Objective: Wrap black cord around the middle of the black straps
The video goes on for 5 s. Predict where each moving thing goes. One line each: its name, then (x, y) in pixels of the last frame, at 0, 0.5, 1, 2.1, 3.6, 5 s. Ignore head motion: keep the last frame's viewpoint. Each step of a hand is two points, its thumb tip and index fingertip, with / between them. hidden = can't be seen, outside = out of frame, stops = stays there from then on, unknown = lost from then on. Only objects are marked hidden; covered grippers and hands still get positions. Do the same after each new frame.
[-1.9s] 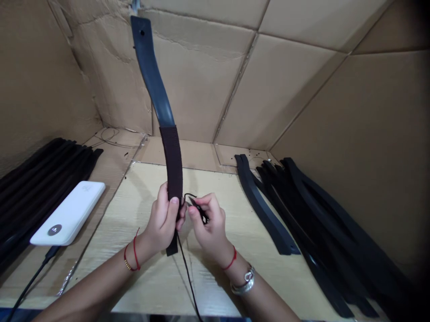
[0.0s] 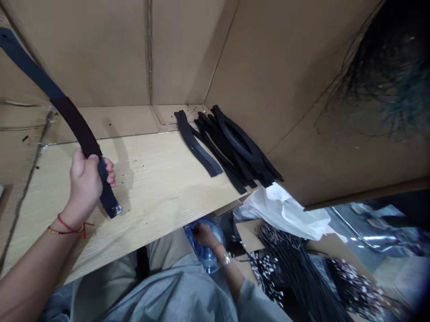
black strap with cord-wrapped middle: (73, 118) (50, 115) (56, 98) (60, 107) (84, 113) (63, 95)
left hand: (104, 158)/(98, 153) (88, 149)/(82, 147) (96, 148)/(96, 143) (94, 149)/(97, 143) (107, 155)/(112, 151) (97, 152)/(101, 141)

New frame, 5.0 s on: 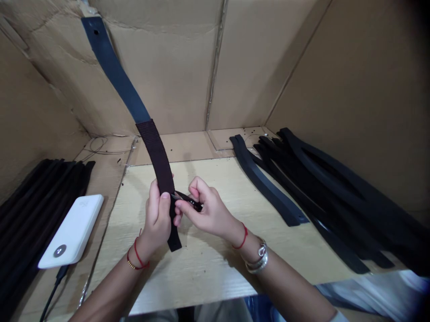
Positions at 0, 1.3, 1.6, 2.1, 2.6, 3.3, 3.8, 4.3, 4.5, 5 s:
black strap with cord-wrapped middle: (152, 140) (151, 151) (163, 148) (166, 149) (171, 151) (168, 148) (168, 139) (169, 141) (170, 141) (158, 141)
small black thread snips: (188, 200) (189, 198) (186, 199) (188, 199) (190, 199) (195, 195) (187, 200) (187, 201) (187, 201) (187, 204)
left hand: (168, 189)/(170, 176) (159, 181)/(168, 169) (164, 183)/(176, 173) (169, 186)/(176, 174) (169, 187)/(181, 176) (170, 182)/(179, 174) (165, 182)/(181, 180) (167, 185)/(182, 185) (168, 185)/(184, 185) (168, 189)/(179, 186)
right hand: (176, 202)/(194, 199) (181, 197)/(194, 198) (181, 195)/(192, 199) (179, 196)/(192, 199) (180, 194)/(194, 197) (188, 191)/(202, 197) (179, 198)/(193, 202) stops

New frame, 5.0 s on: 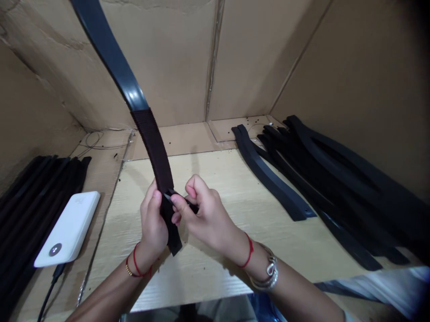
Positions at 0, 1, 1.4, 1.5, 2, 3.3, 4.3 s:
black strap with cord-wrapped middle: (149, 132) (160, 135) (152, 135) (155, 135) (156, 136) (130, 151) outside
small black thread snips: (183, 202) (187, 200) (186, 200) (186, 200) (186, 201) (200, 172) (191, 176)
left hand: (162, 185)/(175, 182) (163, 185)/(177, 171) (157, 184)/(172, 168) (159, 184)/(174, 168) (161, 186)/(176, 171) (137, 165)/(149, 173) outside
right hand: (173, 195)/(190, 199) (173, 197)/(194, 202) (174, 196)/(193, 200) (174, 197)/(193, 200) (174, 196)/(194, 201) (196, 167)/(208, 177) (188, 173)/(199, 181)

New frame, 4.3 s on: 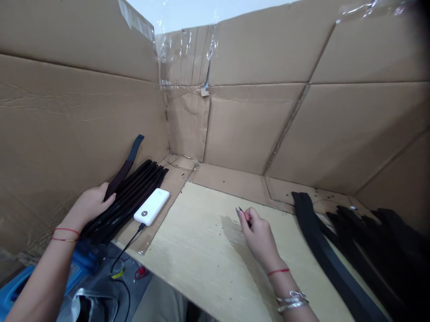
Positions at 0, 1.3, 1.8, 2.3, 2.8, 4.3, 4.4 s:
small black thread snips: (242, 216) (266, 209) (240, 204) (200, 190) hidden (195, 190) (195, 190)
plain black strap: (324, 253) (324, 253) (324, 253) (328, 258) (323, 251) (237, 218) (238, 221)
left hand: (115, 193)/(110, 194) (242, 204)/(241, 202) (243, 212)/(242, 208) (201, 191)/(201, 195) (193, 187)/(190, 184) (232, 194)/(235, 195) (232, 195)/(231, 182)
right hand: (240, 212)/(247, 222) (257, 223)/(261, 207) (237, 213)/(237, 207) (300, 234)/(308, 233) (312, 237)/(318, 240) (237, 212)/(230, 209) (238, 212)/(228, 210)

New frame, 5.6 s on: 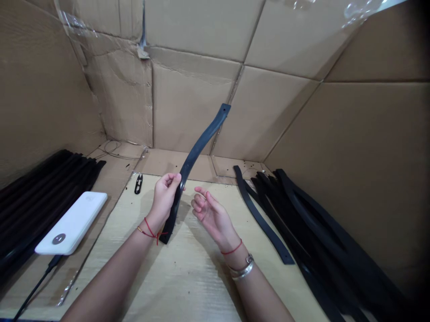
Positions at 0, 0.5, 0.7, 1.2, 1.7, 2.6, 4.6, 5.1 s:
plain black strap: (186, 168) (179, 181) (185, 179) (188, 193) (194, 182) (187, 193) (167, 205) (167, 206)
left hand: (183, 173)/(181, 180) (182, 173)/(181, 178) (185, 175)/(185, 176) (190, 180)/(196, 184) (180, 179)/(191, 173) (173, 170)/(181, 171) (169, 179)/(173, 183) (169, 179)/(173, 183)
right hand: (206, 191)/(197, 189) (201, 194)/(194, 188) (203, 192)/(195, 186) (204, 190)/(199, 182) (216, 186)/(211, 182) (184, 204)/(171, 198) unknown

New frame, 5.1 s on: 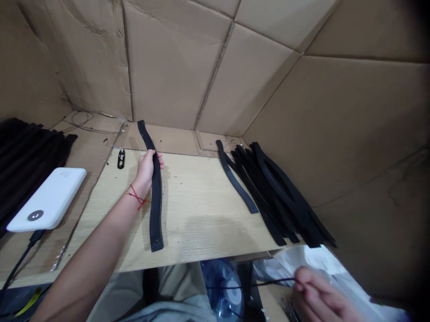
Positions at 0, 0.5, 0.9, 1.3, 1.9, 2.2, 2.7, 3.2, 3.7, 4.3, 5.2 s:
plain black strap: (157, 174) (162, 184) (165, 182) (170, 183) (166, 180) (169, 183) (170, 185) (171, 189) (171, 191) (175, 192) (173, 183)
black cord: hidden (242, 202) (195, 160) (212, 158) (218, 165) (200, 197) (202, 178) (207, 181) (204, 185) (206, 193) (206, 187)
left hand: (156, 151)/(161, 155) (168, 153)/(171, 159) (184, 159)/(184, 158) (189, 167)/(184, 173) (186, 163)/(182, 167) (190, 168)/(185, 170) (182, 155)/(187, 170) (180, 157)/(189, 160) (181, 158)/(191, 165) (190, 167)/(192, 170) (188, 155)/(192, 152)

